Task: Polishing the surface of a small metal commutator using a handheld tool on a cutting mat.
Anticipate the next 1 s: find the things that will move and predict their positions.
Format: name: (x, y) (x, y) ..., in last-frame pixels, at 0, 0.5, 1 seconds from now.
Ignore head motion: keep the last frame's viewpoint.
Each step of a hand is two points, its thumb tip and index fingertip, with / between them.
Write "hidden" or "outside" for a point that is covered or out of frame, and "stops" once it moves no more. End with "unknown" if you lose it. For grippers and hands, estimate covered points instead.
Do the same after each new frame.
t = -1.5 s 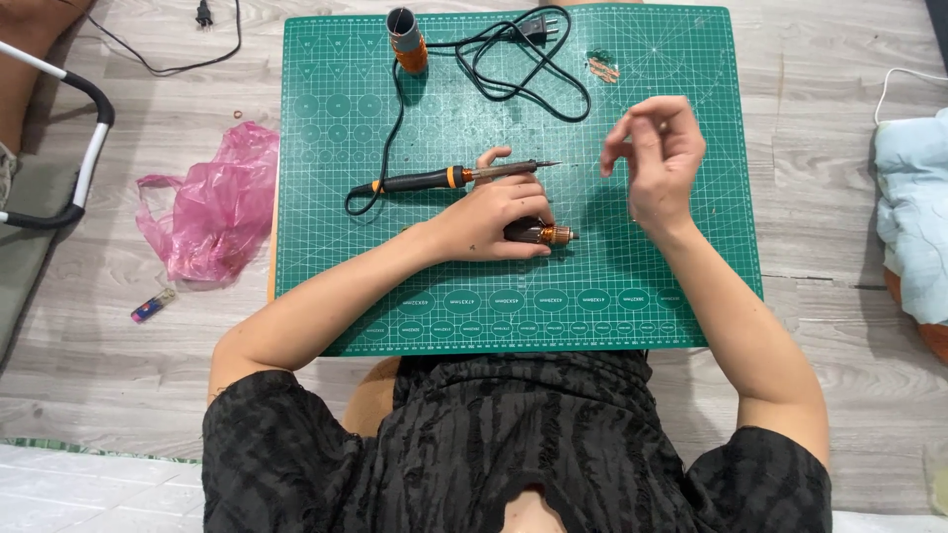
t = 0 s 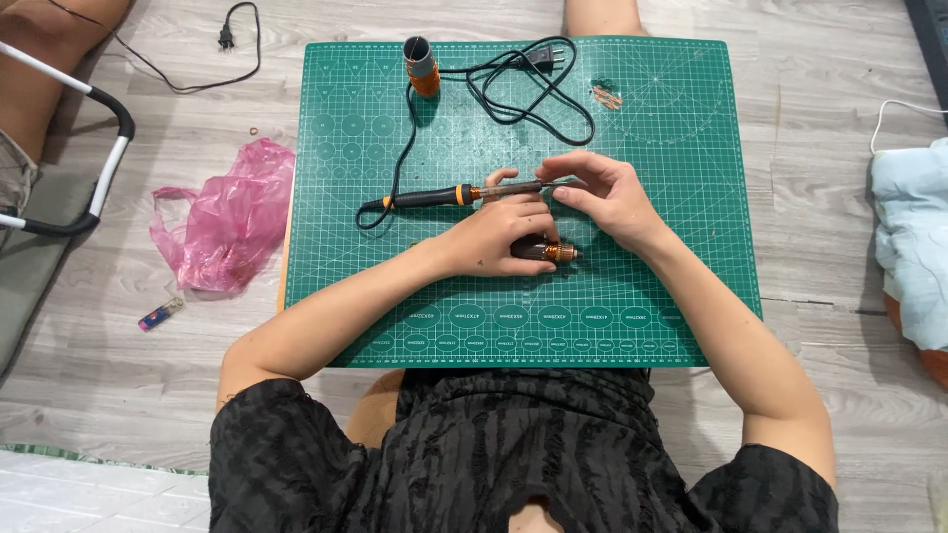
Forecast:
right hand: (555, 192)/(546, 166) (549, 199)/(535, 165) (556, 189)/(556, 186)

